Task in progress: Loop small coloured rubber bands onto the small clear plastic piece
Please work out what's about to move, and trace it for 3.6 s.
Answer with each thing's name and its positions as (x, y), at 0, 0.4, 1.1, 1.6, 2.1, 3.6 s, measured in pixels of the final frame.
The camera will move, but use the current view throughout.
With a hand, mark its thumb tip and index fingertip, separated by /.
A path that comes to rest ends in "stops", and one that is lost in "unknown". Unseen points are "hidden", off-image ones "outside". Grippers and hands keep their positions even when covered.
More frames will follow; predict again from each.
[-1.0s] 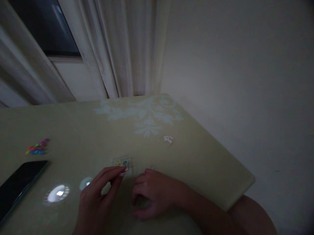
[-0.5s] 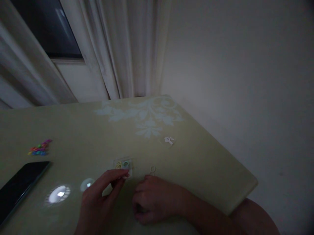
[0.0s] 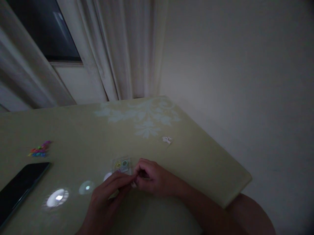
small white plastic pieces: (133, 184) (129, 180) (134, 181) (135, 179) (132, 176) hidden
small white plastic stick: (146, 179) (158, 156) (160, 142) stops
left hand: (128, 184)/(135, 178) (126, 180)/(133, 177) (131, 180)/(136, 178) (132, 180)/(137, 178) (132, 177)/(134, 173) (120, 161)/(122, 161)
right hand: (136, 182)/(136, 180) (147, 160)/(147, 160) (146, 169)/(146, 168) (134, 176)/(135, 173) (149, 163)/(150, 160) (143, 150)/(140, 151)

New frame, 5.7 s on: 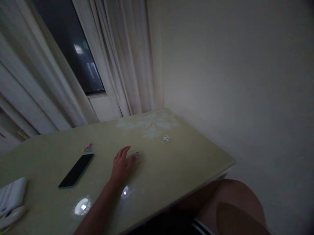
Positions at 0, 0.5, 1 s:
left hand: (133, 156)/(131, 148) (132, 155)/(130, 148) (139, 162)/(134, 149)

